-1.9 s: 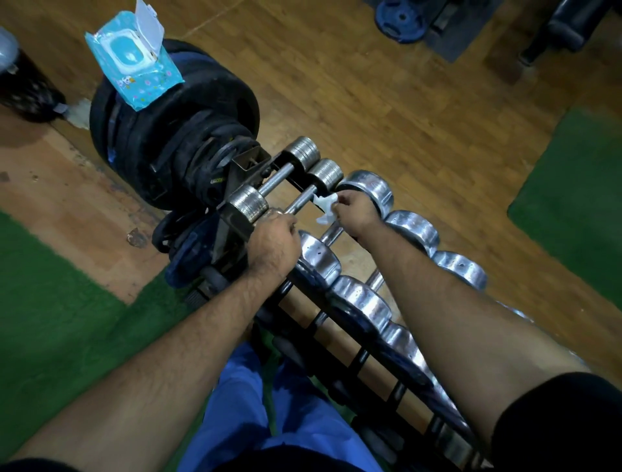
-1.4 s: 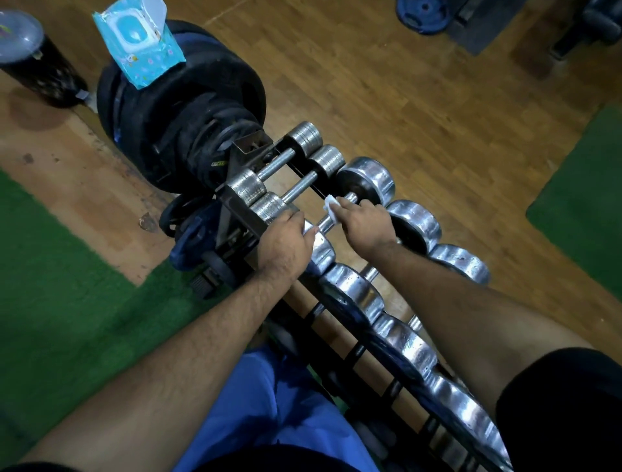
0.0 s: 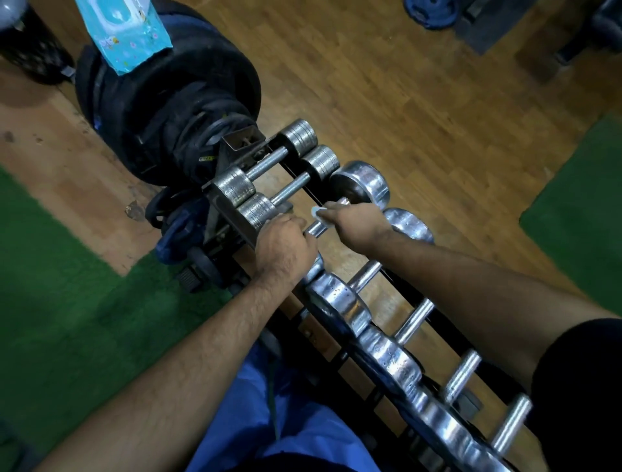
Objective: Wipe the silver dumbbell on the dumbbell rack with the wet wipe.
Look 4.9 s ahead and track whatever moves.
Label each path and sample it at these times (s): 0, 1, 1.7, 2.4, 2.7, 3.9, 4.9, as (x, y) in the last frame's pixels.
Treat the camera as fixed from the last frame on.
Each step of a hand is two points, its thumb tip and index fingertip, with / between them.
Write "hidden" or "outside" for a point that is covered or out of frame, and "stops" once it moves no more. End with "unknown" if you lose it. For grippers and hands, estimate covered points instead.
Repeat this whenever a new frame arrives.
white wet wipe: (318, 212) (344, 203) (344, 210) (331, 225) (336, 216) (322, 235) (359, 265)
left hand: (307, 229)/(303, 223) (308, 228)/(307, 226) (309, 233)/(301, 221) (308, 232)/(302, 223) (306, 232)/(300, 221) (307, 232)/(300, 223) (346, 293)/(344, 282)
right hand: (341, 218)/(321, 209) (345, 208)/(353, 202) (347, 214)/(336, 214) (330, 232)/(329, 231) (333, 211)/(332, 223) (328, 236)/(334, 237) (370, 269)/(362, 265)

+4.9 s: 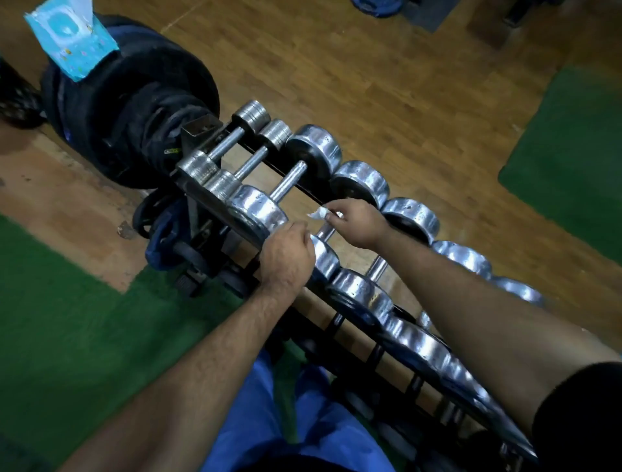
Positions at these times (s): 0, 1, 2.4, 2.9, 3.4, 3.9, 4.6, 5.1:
white wet wipe: (319, 213) (316, 231) (333, 210) (337, 211) (326, 227) (353, 223) (345, 210) (331, 239)
left hand: (307, 235)/(305, 228) (322, 237)/(299, 225) (323, 231)/(307, 227) stops
right hand: (328, 214)/(322, 214) (325, 242)/(310, 236) (351, 229)/(329, 211) (355, 228)/(330, 211) (338, 242)/(323, 226) (361, 218)/(352, 221) (350, 214)/(348, 214) (333, 238)/(341, 238)

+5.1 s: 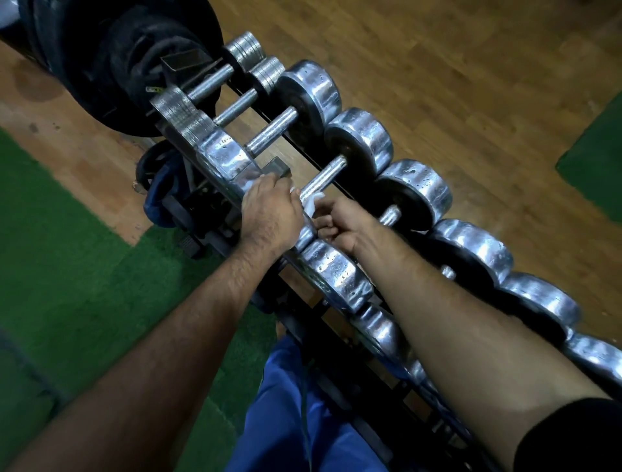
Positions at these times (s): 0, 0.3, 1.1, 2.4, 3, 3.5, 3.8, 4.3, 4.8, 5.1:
white wet wipe: (312, 202) (326, 182) (319, 187) (349, 249) (364, 234) (362, 239) (380, 219) (396, 228) (391, 222) (384, 229)
left hand: (293, 188)/(287, 190) (294, 188)/(288, 192) (291, 190)/(286, 191) (343, 254)/(334, 255) (351, 251)/(335, 232) (357, 250)/(347, 256) (354, 252)/(347, 253) (359, 252)/(352, 258) (354, 255)/(349, 263) (353, 266)/(338, 245)
right hand: (317, 202)/(323, 202) (322, 185)/(324, 187) (328, 189)/(329, 188) (367, 250)/(344, 233) (380, 247)/(360, 229) (375, 259)/(358, 233) (398, 243)/(374, 213) (404, 235)/(397, 229) (395, 215)/(379, 232) (391, 224)/(378, 232)

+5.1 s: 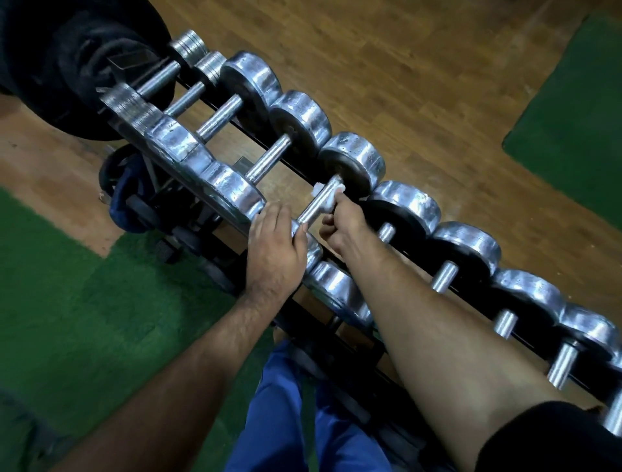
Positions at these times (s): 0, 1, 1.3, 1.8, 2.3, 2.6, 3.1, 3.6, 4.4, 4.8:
white wet wipe: (328, 196) (327, 191) (315, 202) (311, 215) (325, 202) (322, 183) (310, 206) (333, 207) hidden hidden
left hand: (298, 226)/(286, 211) (298, 227)/(285, 210) (299, 226)/(287, 212) (299, 226)/(287, 213) (300, 227)/(286, 212) (300, 227)/(287, 210) (302, 226)/(286, 208) (310, 247)/(299, 222) (352, 280)/(337, 263) (355, 279)/(340, 262)
right hand: (335, 191)/(323, 199) (331, 200)/(328, 197) (325, 207)/(319, 203) (319, 222)/(325, 220) (327, 208)/(329, 205) (333, 195)/(320, 170) (314, 202)/(312, 205) (347, 216)/(326, 208) (361, 272)/(343, 266) (366, 258)/(357, 248)

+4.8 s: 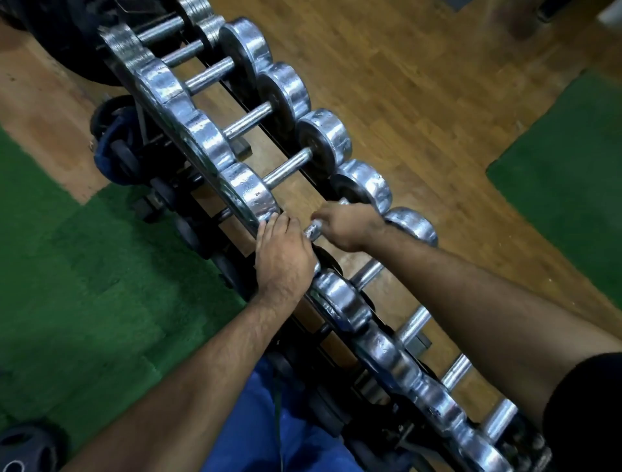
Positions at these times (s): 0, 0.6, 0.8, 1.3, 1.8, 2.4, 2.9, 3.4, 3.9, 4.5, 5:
white wet wipe: hidden (335, 206) (319, 218) (336, 204) (321, 215) (338, 220) (342, 211) (340, 212) (315, 231) (327, 223) (332, 219)
left hand: (299, 234)/(292, 221) (301, 235)/(298, 234) (301, 235)/(297, 235) (302, 235)/(296, 235) (301, 235)/(296, 228) (308, 236)/(306, 229) (306, 237)/(302, 238) (305, 239)/(301, 240) (302, 242)/(289, 221) (301, 234)/(301, 232) (302, 237)/(301, 235)
right hand: (316, 222)/(313, 215) (344, 215)/(332, 200) (341, 240)/(316, 216) (358, 230)/(328, 204) (329, 237)/(313, 212) (340, 233)/(341, 212) (348, 202)/(336, 211) (341, 203)/(334, 213) (321, 219)/(321, 228) (327, 212)/(321, 220) (338, 220)/(341, 223)

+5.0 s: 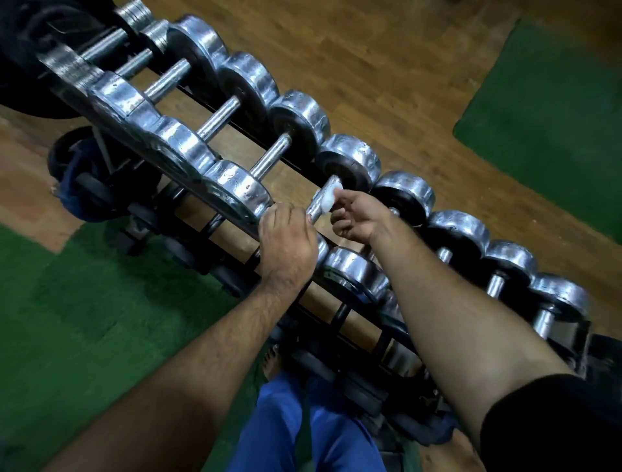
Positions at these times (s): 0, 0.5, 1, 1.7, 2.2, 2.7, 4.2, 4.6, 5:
white wet wipe: (328, 199) (340, 214) (370, 247) hidden hidden (396, 218) (386, 237) (379, 246) (375, 255)
left hand: (304, 220)/(301, 219) (307, 218)/(302, 217) (371, 262)/(359, 256) (372, 262)/(355, 246) (369, 252)/(361, 253) (368, 256)/(362, 257) (372, 257)/(365, 259) (372, 257)/(365, 261) (371, 261)/(367, 250)
right hand: (334, 199)/(337, 200) (342, 214)/(344, 219) (389, 255)/(369, 241) (386, 233)/(374, 224) (364, 246)/(354, 242) (380, 240)/(365, 229) (387, 230)/(385, 245) (384, 237)/(375, 245) (379, 243)/(381, 251)

